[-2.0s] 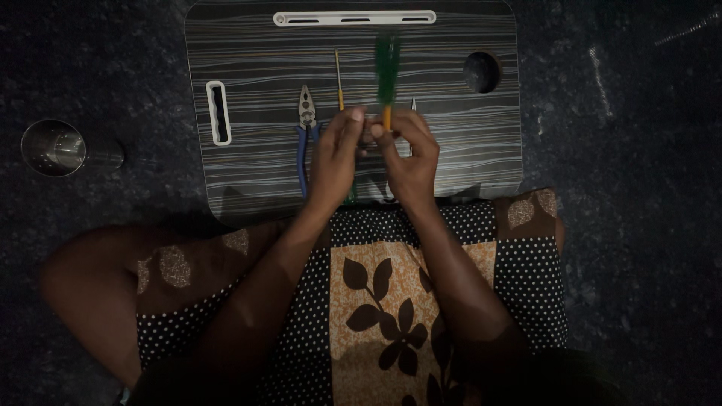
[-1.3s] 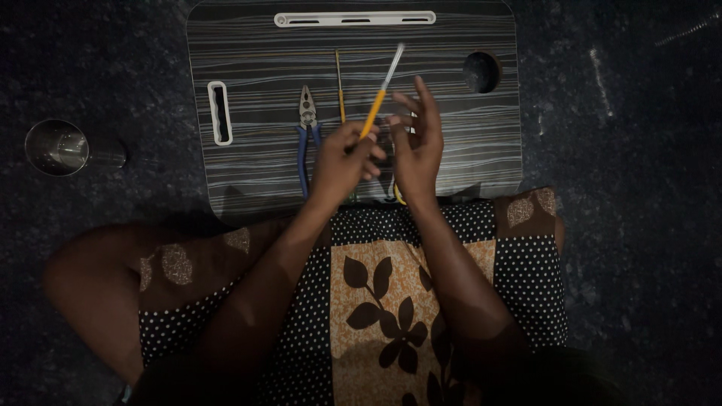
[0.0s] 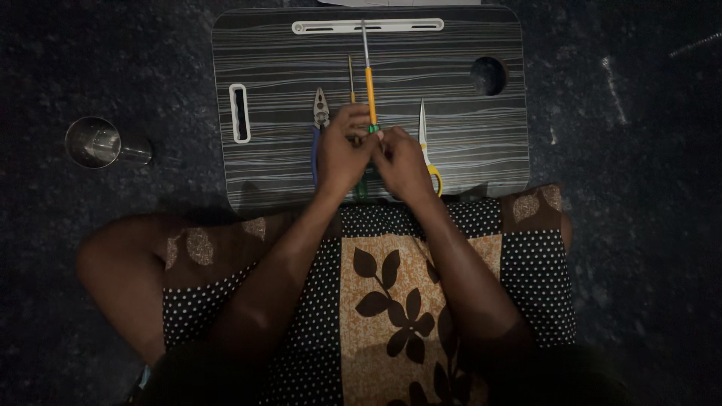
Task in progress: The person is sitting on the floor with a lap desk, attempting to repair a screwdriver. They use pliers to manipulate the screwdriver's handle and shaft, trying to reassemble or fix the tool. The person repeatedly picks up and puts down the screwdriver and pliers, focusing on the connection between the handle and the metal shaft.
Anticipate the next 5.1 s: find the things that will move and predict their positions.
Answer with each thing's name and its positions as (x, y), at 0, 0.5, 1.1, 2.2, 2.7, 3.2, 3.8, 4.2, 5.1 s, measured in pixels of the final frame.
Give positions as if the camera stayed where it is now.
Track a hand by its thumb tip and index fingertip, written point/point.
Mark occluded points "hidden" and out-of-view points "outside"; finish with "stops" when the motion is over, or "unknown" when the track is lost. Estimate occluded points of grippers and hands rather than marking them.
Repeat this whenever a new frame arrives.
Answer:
large screwdriver with green handle and yellow sleeve: (371, 101) (383, 85) (399, 107) (402, 120) (394, 118) (447, 119) (412, 103) (454, 95) (424, 124)
left hand: (380, 135)/(369, 108) (382, 123)/(374, 101) (387, 153)/(381, 132) (354, 176)/(344, 169) (375, 197)/(337, 197) (371, 248)/(331, 255) (344, 238)/(304, 261) (397, 248)/(350, 254) (376, 226)/(344, 235)
right hand: (372, 142)/(377, 148) (372, 135)/(369, 123) (388, 123)/(384, 133) (397, 137)/(402, 131) (390, 140)/(392, 133) (435, 137)/(432, 140) (407, 123)/(402, 129) (445, 119)/(435, 123) (413, 148)/(407, 154)

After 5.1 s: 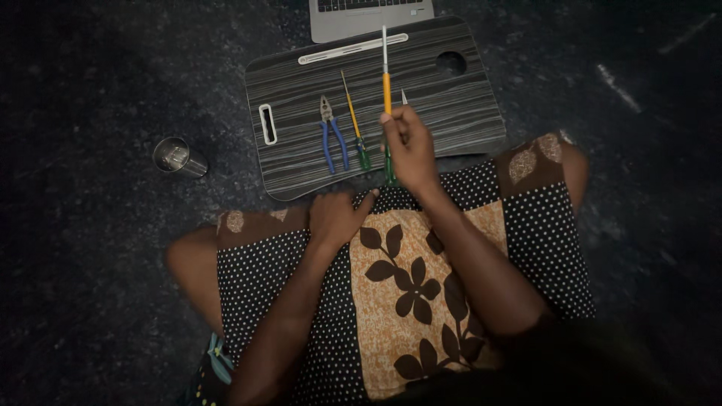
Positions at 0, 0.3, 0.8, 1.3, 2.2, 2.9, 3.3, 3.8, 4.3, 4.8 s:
large screwdriver with green handle and yellow sleeve: (387, 99) (383, 96) (423, 67) (393, 96) (386, 98) (388, 97) (386, 98) stops
left hand: (376, 194)/(356, 210) (374, 199)/(366, 196) (376, 191)/(365, 180) (386, 141)/(390, 144) (388, 139)/(387, 142) (386, 146)/(383, 141) (388, 145)/(386, 137) stops
right hand: (383, 118)/(382, 126) (381, 116)/(379, 124) (419, 82)/(413, 78) (392, 109)/(391, 110) (382, 108)/(381, 115) (384, 105)/(384, 109) (385, 104)/(384, 109) (383, 106)/(382, 105) (380, 110)/(380, 111) (380, 112)/(379, 109)

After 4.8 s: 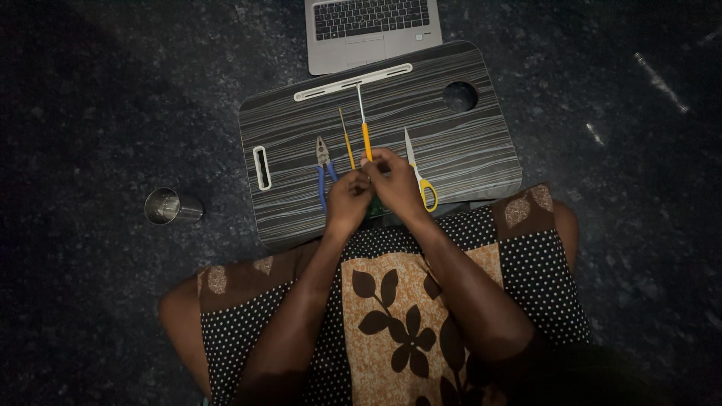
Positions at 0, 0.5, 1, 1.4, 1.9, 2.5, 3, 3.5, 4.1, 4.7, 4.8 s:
large screwdriver with green handle and yellow sleeve: (367, 143) (366, 145) (370, 144) (370, 141) (372, 141) (376, 137) (374, 146) (323, 144) (322, 145) (332, 155) (342, 155)
left hand: (372, 189)/(372, 179) (371, 188)/(371, 182) (375, 187)/(373, 182) (375, 184)/(372, 180) (376, 187)/(374, 175) (381, 182)/(378, 176) (379, 178)/(374, 176) (319, 175)/(315, 169) (321, 179)/(326, 176) (331, 187)/(334, 184) (337, 190)/(341, 187)
right hand: (364, 162)/(363, 155) (363, 164)/(363, 158) (363, 163)/(371, 146) (365, 160)/(368, 147) (367, 155)/(370, 153) (371, 155)/(374, 151) (382, 164)/(386, 161) (380, 255)/(386, 249) (372, 280)/(378, 272) (357, 241)/(360, 238) (360, 212)/(365, 208)

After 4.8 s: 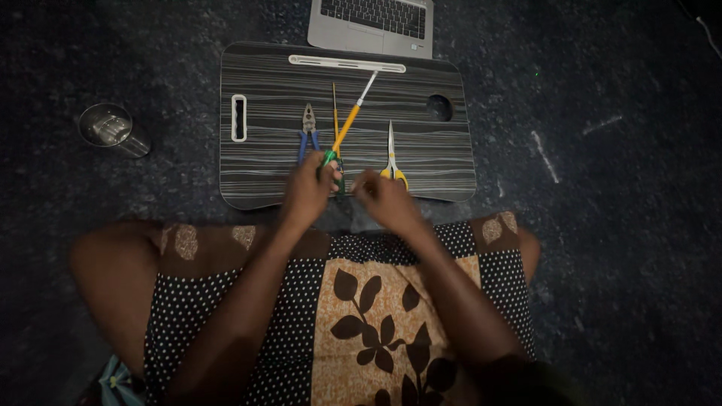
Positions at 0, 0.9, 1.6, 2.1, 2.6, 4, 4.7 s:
large screwdriver with green handle and yellow sleeve: (345, 130) (367, 166) stops
left hand: (332, 163)/(333, 162) (359, 184)/(350, 180) (362, 182)/(347, 185) stops
right hand: (354, 189)/(355, 188) (365, 163)/(364, 155) stops

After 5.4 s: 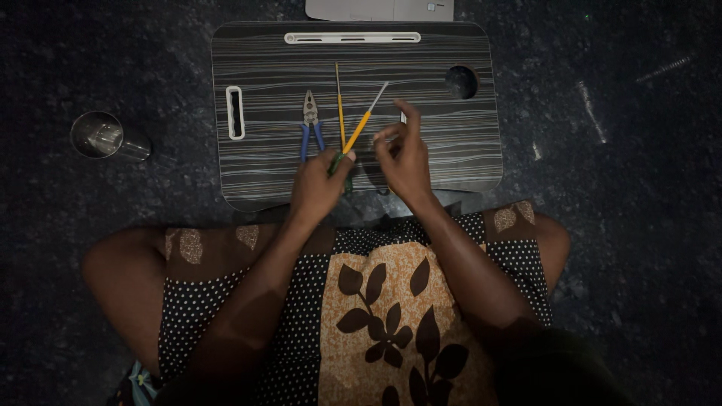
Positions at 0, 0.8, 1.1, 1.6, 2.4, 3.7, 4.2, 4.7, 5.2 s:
large screwdriver with green handle and yellow sleeve: (355, 134) (343, 141) (341, 132) (356, 149) (311, 112) (361, 148) (374, 145) (411, 132) (397, 137)
left hand: (351, 155)/(347, 164) (308, 130)/(338, 157) (333, 143)/(334, 123) (357, 167)/(360, 160) (328, 135)/(335, 118) (349, 161)/(351, 161) (360, 164)/(356, 155) (350, 170)/(343, 164) (352, 177)/(346, 171)
right hand: (380, 139)/(399, 101) (356, 155)/(353, 147) (343, 166)/(339, 173) (390, 120)/(380, 118) (351, 153)/(352, 157) (379, 121)/(364, 136) (398, 115)/(380, 134) (447, 110)/(427, 123) (434, 112)/(412, 126)

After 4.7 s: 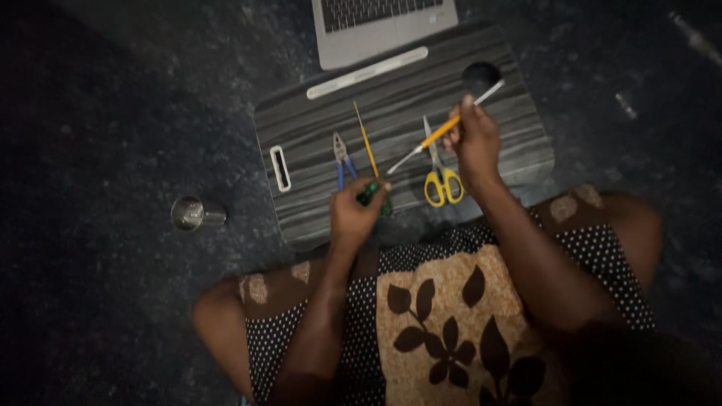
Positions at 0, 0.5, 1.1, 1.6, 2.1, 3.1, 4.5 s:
large screwdriver with green handle and yellow sleeve: (438, 133) (423, 144) (395, 168) (391, 175) (388, 177) (355, 160) (433, 123)
yellow-handled scissors: (438, 167) (438, 167) (438, 167) (438, 167) (438, 167) (435, 143) (437, 153)
left hand: (387, 187)/(381, 183) (389, 194)/(386, 189) (390, 197)/(389, 197) (388, 201)/(386, 200) (390, 197)/(383, 193) (360, 179)/(366, 186) (385, 185)/(379, 167)
right hand: (470, 99)/(453, 118) (452, 108)/(436, 128) (413, 135)/(406, 157) (402, 145)/(398, 165) (400, 151)/(391, 171) (425, 176)/(443, 142) (442, 104)/(435, 119)

